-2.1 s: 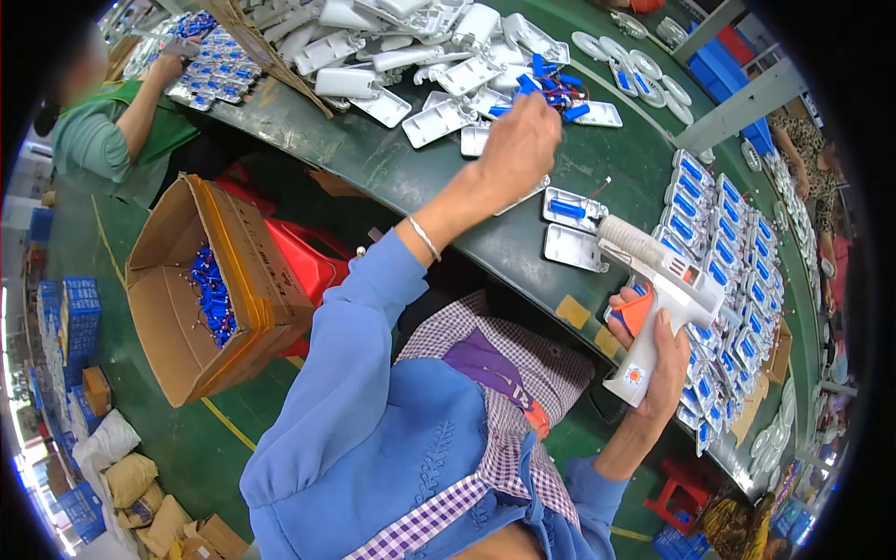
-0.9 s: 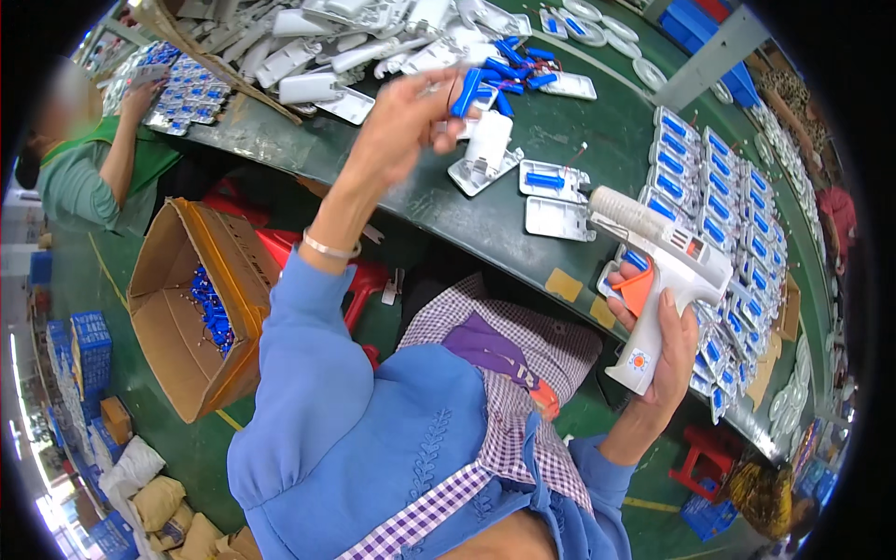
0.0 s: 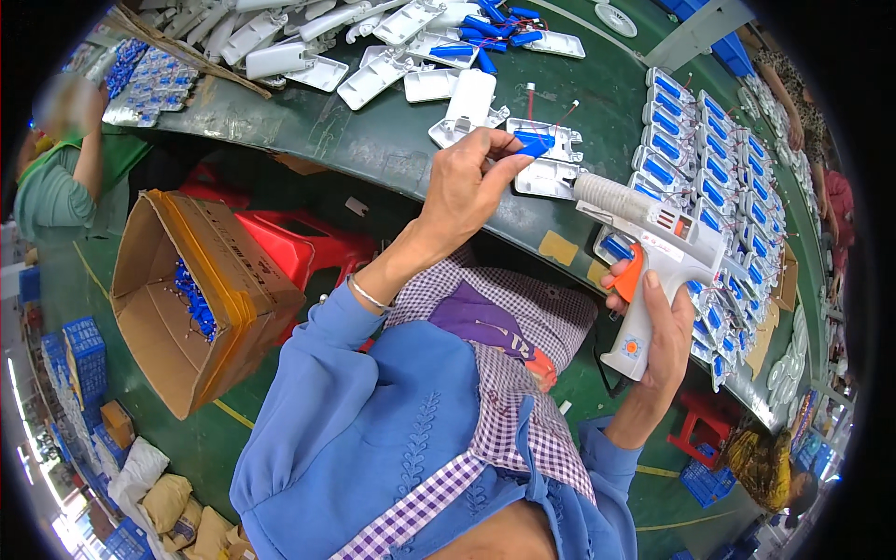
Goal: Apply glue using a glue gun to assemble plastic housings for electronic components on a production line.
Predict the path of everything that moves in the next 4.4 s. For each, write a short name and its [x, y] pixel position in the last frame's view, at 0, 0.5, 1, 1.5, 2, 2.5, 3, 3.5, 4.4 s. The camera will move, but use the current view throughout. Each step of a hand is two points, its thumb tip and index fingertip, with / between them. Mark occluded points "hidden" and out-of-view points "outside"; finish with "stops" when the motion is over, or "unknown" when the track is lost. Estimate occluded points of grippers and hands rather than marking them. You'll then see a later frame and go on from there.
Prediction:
white glue gun with orange trigger: [661, 248] [659, 257] [662, 247] [660, 255] [669, 264] [684, 275] [755, 355] [749, 388] [731, 284]
white housing with blue battery fitted: [549, 140] [549, 140] [549, 140] [549, 140] [549, 140] [548, 143] [724, 119] hidden hidden
white plastic housing: [546, 179] [546, 179] [546, 179] [546, 179] [546, 179] [553, 182] [719, 139] hidden hidden
blue battery with wires: [528, 150] [548, 171] [549, 179] [550, 177] [553, 180] [533, 177] [704, 127] hidden hidden
white plastic housing: [472, 98] [472, 98] [472, 98] [472, 98] [472, 98] [472, 98] [472, 98] [472, 98] [488, 85]
left hand: [523, 160]/[516, 146] [543, 173]/[540, 158] [544, 178]/[539, 165] [542, 178]/[537, 165] [544, 166]/[538, 159] [515, 155]/[516, 152] [695, 102]/[695, 98] [715, 120]/[716, 114] [489, 96]/[480, 65]
right hand: [653, 272]/[639, 251] [650, 280]/[636, 261] [653, 270]/[638, 250] [648, 278]/[634, 259] [665, 290]/[644, 265] [688, 296]/[665, 259] [749, 387]/[750, 337] [740, 417]/[745, 372] [730, 326]/[716, 277]

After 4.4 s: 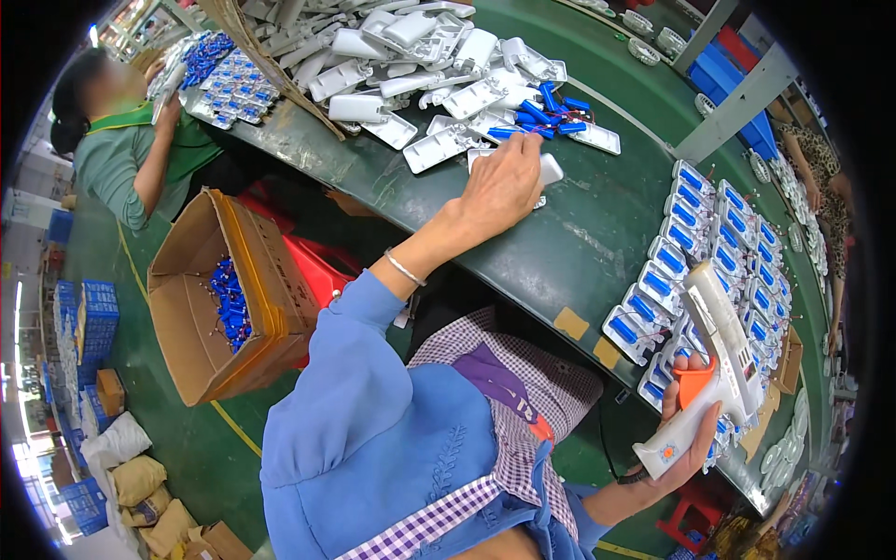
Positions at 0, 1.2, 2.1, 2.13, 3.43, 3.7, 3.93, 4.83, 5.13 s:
white glue gun with orange trigger: [725, 367] [713, 346] [680, 333] [679, 330] [646, 281] [644, 281] [647, 289] [647, 276] [646, 284]
white plastic housing: [538, 172] [553, 256] stops
blue battery with wires: hidden hidden [493, 193] [488, 202] [519, 196] [547, 205] [550, 212] stops
left hand: [537, 181]/[533, 152] [553, 173]/[546, 158] [492, 196]/[485, 189] [488, 206]/[484, 196] [515, 203]/[513, 190] [542, 208]/[541, 196] [544, 214]/[543, 202] stops
right hand: [720, 405]/[712, 361] [713, 380]/[702, 342] [677, 351]/[659, 314] [675, 349]/[657, 313] [637, 300]/[627, 284] [630, 300]/[621, 285] [637, 308]/[626, 292] [635, 291]/[624, 278] [633, 302]/[624, 289]

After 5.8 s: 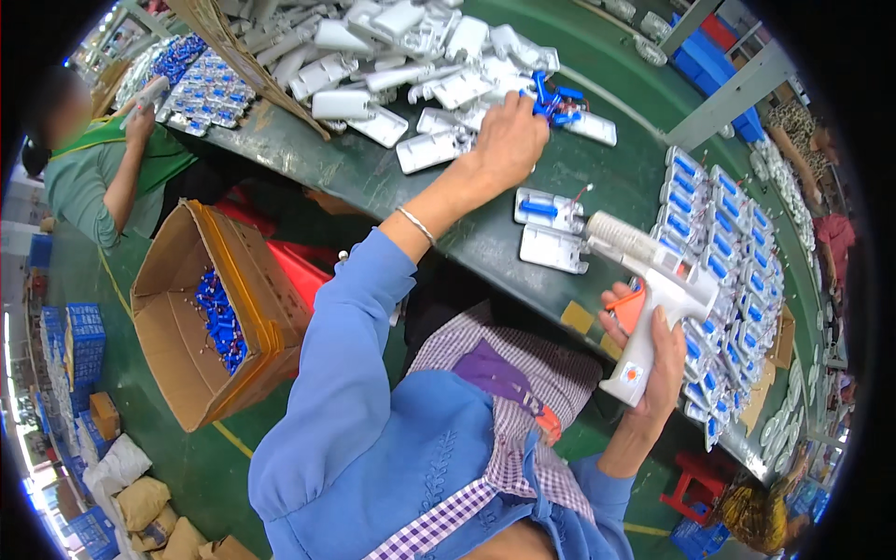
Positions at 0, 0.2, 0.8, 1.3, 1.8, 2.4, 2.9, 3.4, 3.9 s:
white glue gun with orange trigger: [664, 287] [662, 297] [668, 299] [667, 310] [632, 306] [647, 313] [643, 315] [654, 322] [648, 309]
blue battery with wires: hidden hidden [539, 97] [489, 192] [461, 208] [472, 209] [550, 242] [548, 250] [549, 251]
left hand: [536, 142]/[531, 133] [549, 147]/[540, 145] [547, 127]/[538, 122] [491, 193]/[485, 179] [457, 216]/[446, 214] [475, 216]/[468, 202] [545, 244]/[547, 230] stops
right hand: [661, 307]/[645, 282] [660, 318]/[645, 293] [663, 319]/[649, 294] [664, 329]/[650, 302] [628, 329]/[613, 303] [641, 336]/[626, 316] [635, 337]/[622, 320] [647, 345]/[633, 325] [640, 329]/[626, 314]

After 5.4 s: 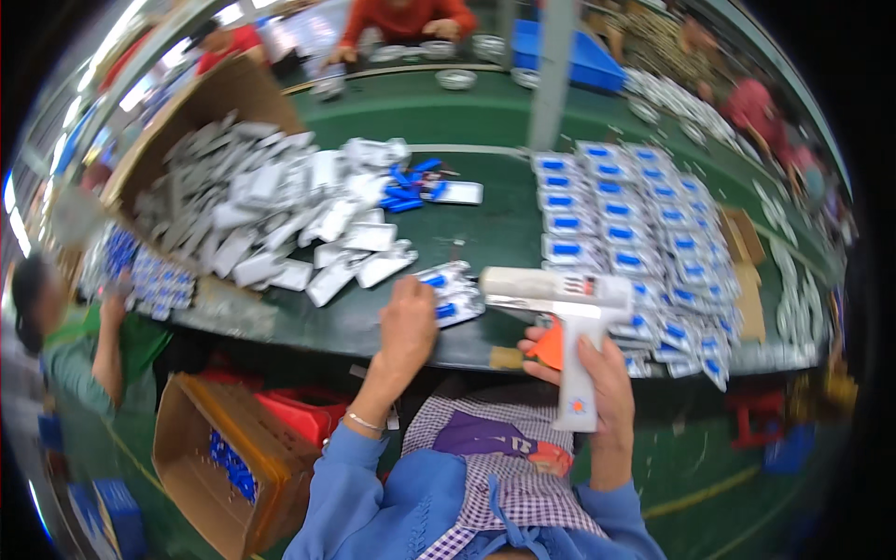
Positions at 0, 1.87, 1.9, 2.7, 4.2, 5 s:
white glue gun with orange trigger: [574, 311] [719, 337] [718, 334] [672, 301] [655, 303] [657, 308]
white plastic housing: [444, 280] [587, 200] [579, 205] hidden hidden hidden
white plastic housing: [386, 263] [386, 263] [386, 263] [391, 260] [447, 303] [449, 304]
left hand: [431, 300]/[428, 297] [591, 218]/[596, 209] [579, 223]/[582, 214] [396, 252]/[384, 252] [441, 296]/[441, 289] [413, 149]/[410, 155]
right hand: [586, 336]/[561, 316] [725, 361]/[704, 332] [723, 360]/[701, 330] [678, 329]/[660, 306] [663, 329]/[645, 306] [665, 335]/[648, 313]

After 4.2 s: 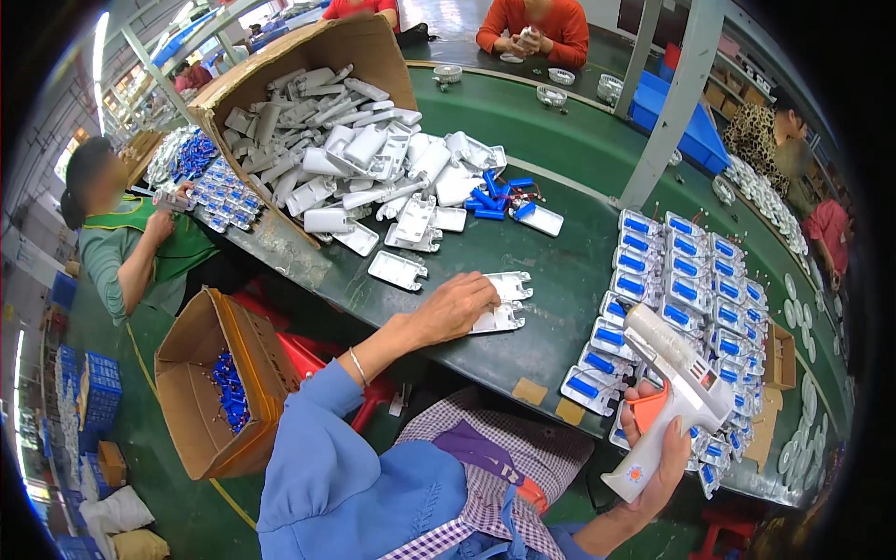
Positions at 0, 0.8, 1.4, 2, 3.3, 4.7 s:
white glue gun with orange trigger: [682, 388] [681, 394] [672, 388] [618, 356] [589, 326] [591, 327]
blue battery with wires: hidden [495, 163] [470, 182] [456, 254] [493, 279] [503, 288]
left hand: [489, 309]/[491, 302] [507, 161]/[503, 165] [478, 174]/[478, 181] [477, 262]/[466, 250] [496, 282]/[490, 271] [501, 289]/[499, 279]
right hand: [679, 415]/[671, 388] [680, 421]/[671, 395] [671, 415]/[663, 388] [614, 381]/[603, 357] [580, 341]/[571, 333] [579, 346]/[572, 340]

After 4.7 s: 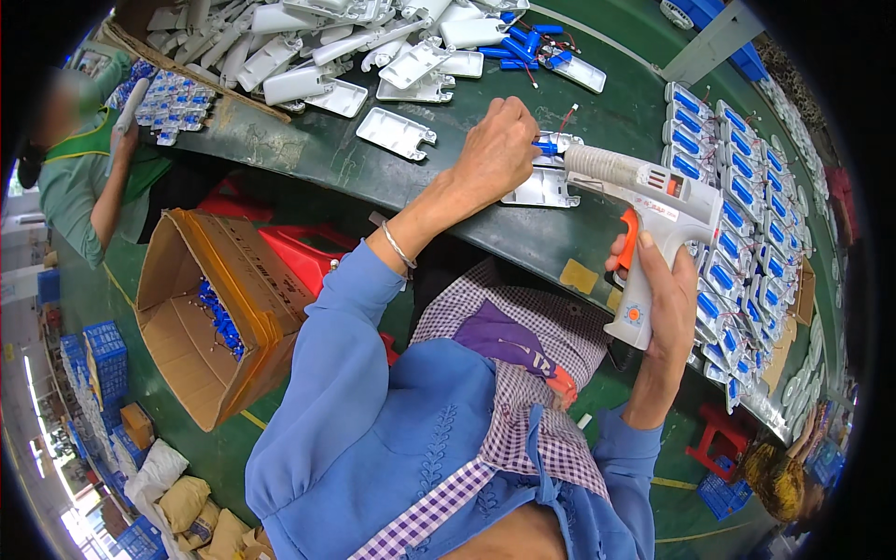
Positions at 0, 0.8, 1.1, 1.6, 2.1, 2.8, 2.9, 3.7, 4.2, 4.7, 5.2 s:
white glue gun with orange trigger: [658, 211] [665, 231] [664, 226] [673, 240] [631, 240] [637, 240] [650, 244] [654, 247] [652, 244] [660, 253] [679, 269]
blue battery with wires: hidden hidden [513, 1] [468, 169] [463, 178] [480, 162] [494, 161] [528, 182] [530, 183] [534, 175] [527, 175]
left hand: [532, 148]/[529, 136] [518, 48]/[517, 44] [524, 14]/[501, 10] [474, 178]/[460, 168] [461, 185]/[451, 176] [475, 170]/[466, 160] [489, 168]/[481, 155] [519, 183]/[516, 170] [521, 183]/[517, 170] [525, 179]/[523, 163] [520, 175]/[528, 157]
right hand: [646, 233]/[632, 222] [662, 252]/[643, 228] [663, 247]/[644, 225] [667, 266]/[647, 239] [628, 267]/[607, 245] [631, 265]/[612, 248] [642, 269]/[623, 251] [647, 273]/[628, 255] [642, 272]/[627, 254] [655, 280]/[636, 256] [674, 294]/[653, 260]

